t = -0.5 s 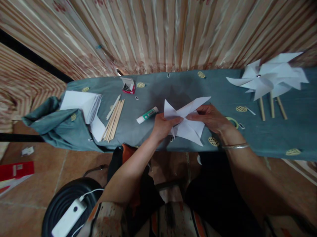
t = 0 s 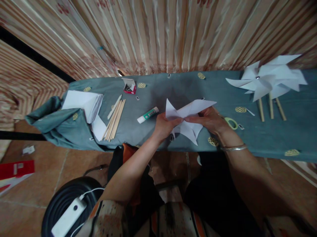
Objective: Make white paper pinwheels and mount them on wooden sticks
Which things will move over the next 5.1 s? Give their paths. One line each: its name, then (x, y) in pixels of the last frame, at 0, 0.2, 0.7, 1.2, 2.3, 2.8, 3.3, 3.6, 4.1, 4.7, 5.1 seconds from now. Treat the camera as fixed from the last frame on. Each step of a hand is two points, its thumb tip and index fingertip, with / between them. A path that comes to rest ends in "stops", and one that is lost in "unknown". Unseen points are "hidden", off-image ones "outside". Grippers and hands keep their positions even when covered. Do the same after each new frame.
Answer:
white paper pinwheel: (184, 120) (185, 119) (190, 117) (188, 118) (182, 120) (181, 121) (181, 120) (181, 119) (181, 119) (184, 116) (184, 122)
left hand: (184, 119)/(180, 116) (184, 116)/(181, 115) (172, 112)/(176, 109) (175, 123)/(175, 118) (179, 119)/(175, 121) (179, 119)/(174, 120) (179, 120)/(177, 119) (178, 119)/(176, 120) (177, 119)/(176, 120) (177, 114)/(167, 98) (187, 124)/(182, 121)
right hand: (185, 120)/(184, 114) (186, 118)/(185, 113) (191, 114)/(191, 111) (188, 116)/(187, 112) (182, 120)/(180, 115) (181, 120)/(180, 115) (180, 120)/(179, 114) (180, 120)/(179, 113) (180, 120)/(180, 114) (184, 117)/(184, 112) (184, 120)/(184, 115)

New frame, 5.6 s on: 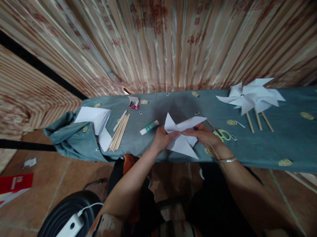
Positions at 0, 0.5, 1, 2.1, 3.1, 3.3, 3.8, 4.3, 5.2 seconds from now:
white paper pinwheel: (181, 134) (172, 123) (178, 126) (183, 129) (184, 131) (184, 131) (183, 131) (182, 130) (178, 134)
left hand: (182, 133)/(178, 131) (172, 123)/(168, 122) (180, 126)/(175, 124) (183, 129)/(182, 128) (184, 131)/(182, 128) (185, 131)/(182, 129) (185, 130)/(182, 128) (183, 130)/(179, 128) (179, 134)/(177, 133)
right hand: (181, 133)/(180, 128) (193, 130)/(193, 120) (191, 139)/(187, 138) (187, 133)/(189, 135) (186, 131)/(189, 136) (187, 132)/(189, 136) (185, 131)/(189, 136) (195, 128)/(193, 123) (177, 136)/(178, 129)

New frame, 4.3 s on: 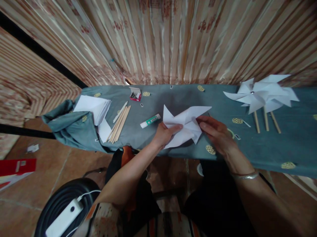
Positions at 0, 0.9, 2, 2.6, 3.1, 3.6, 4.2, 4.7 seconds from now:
white paper pinwheel: (184, 126) (179, 129) (163, 121) (90, 109) (96, 111) (96, 111) (96, 110) (109, 111)
left hand: (185, 126)/(181, 123) (180, 130)/(179, 128) (163, 121)/(160, 120) (89, 111)/(87, 109) (93, 112)/(90, 108) (94, 112)/(91, 109) (95, 113)/(91, 108) (107, 112)/(103, 107)
right hand: (198, 124)/(196, 119) (179, 132)/(179, 125) (188, 118)/(186, 115) (133, 95)/(133, 97) (132, 98)/(133, 97) (133, 97)/(132, 97) (133, 95)/(133, 99) (168, 118)/(167, 120)

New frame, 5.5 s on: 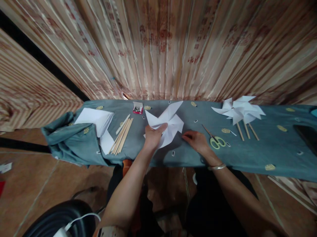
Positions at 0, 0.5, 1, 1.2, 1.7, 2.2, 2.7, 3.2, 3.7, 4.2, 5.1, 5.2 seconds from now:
white paper pinwheel: (167, 124) (172, 124) (180, 127) (182, 129) (182, 132) (182, 132) (183, 133) (182, 134) (183, 134) (183, 135) (187, 139) (186, 139)
metal thumbtack: (182, 136) (184, 134) (189, 132) (186, 131) (184, 132) (184, 132) (185, 133) (185, 134) (186, 135) (186, 135) (187, 140) (187, 140)
left hand: (167, 124)/(165, 123) (174, 124)/(171, 124) (181, 127)/(178, 127) (184, 128)/(182, 127) (186, 130)/(182, 128) (186, 131)/(181, 129) (186, 132)/(182, 130) (185, 133)/(182, 131) (188, 135)/(183, 131) (189, 135)/(184, 131) (190, 139)/(185, 135) (190, 139)/(184, 136)
right hand: (183, 136)/(181, 138) (185, 139)/(183, 143) (191, 132)/(191, 133) (188, 132)/(187, 134) (187, 133)/(186, 135) (186, 134)/(186, 135) (187, 135)/(187, 136) (186, 135)/(187, 137) (187, 135)/(188, 137) (188, 136)/(189, 136) (188, 139)/(186, 136) (188, 140)/(186, 137)

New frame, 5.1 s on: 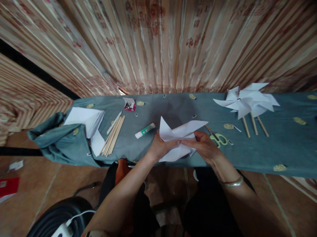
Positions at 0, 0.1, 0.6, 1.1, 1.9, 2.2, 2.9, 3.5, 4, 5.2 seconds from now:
white paper pinwheel: (180, 141) (180, 141) (180, 141) (180, 141) (179, 142) (179, 142) (179, 141) (178, 140) (178, 142) (170, 148)
metal thumbtack: (180, 142) (180, 142) (181, 141) (180, 142) (180, 141) (179, 141) (179, 141) (178, 140) (178, 142) (171, 149)
left hand: (183, 142)/(179, 135) (183, 142)/(178, 136) (181, 141)/(176, 139) (181, 141)/(175, 140) (182, 142)/(175, 139) (182, 142)/(175, 140) (180, 140)/(175, 141) (179, 140)/(175, 138) (178, 143)/(175, 140) (173, 150)/(169, 147)
right hand: (181, 142)/(180, 137) (180, 142)/(180, 137) (181, 142)/(180, 137) (180, 142)/(180, 137) (181, 142)/(179, 138) (180, 142)/(179, 138) (179, 142)/(179, 137) (179, 140)/(178, 136) (178, 142)/(177, 138) (171, 149)/(170, 147)

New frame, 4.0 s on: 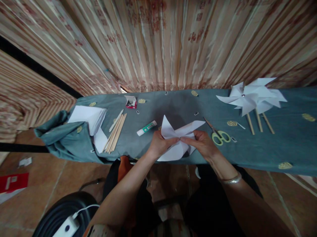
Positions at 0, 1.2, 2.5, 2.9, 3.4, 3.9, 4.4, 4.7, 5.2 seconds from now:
white paper pinwheel: (179, 139) (171, 145) (174, 135) (175, 137) (176, 159) (191, 149) stops
metal thumbtack: (180, 139) (172, 145) (175, 135) (176, 137) hidden hidden hidden hidden hidden
wooden stick: hidden hidden hidden hidden (162, 134) (181, 145) (181, 147) (179, 149) (180, 150)
left hand: (180, 139)/(176, 137) (174, 147)/(170, 144) (119, 131)/(121, 130) (120, 134)/(123, 133) (163, 141)/(162, 141) (182, 155)/(180, 147) (180, 157)/(179, 150) (179, 153)/(180, 150) (177, 151)/(178, 152)
right hand: (179, 139)/(178, 135) (172, 146)/(172, 144) (174, 136)/(176, 134) (175, 139)/(176, 135) (183, 158)/(180, 159) (200, 146)/(195, 145) (200, 145)/(194, 144) (199, 146)/(195, 146) (201, 148)/(195, 148)

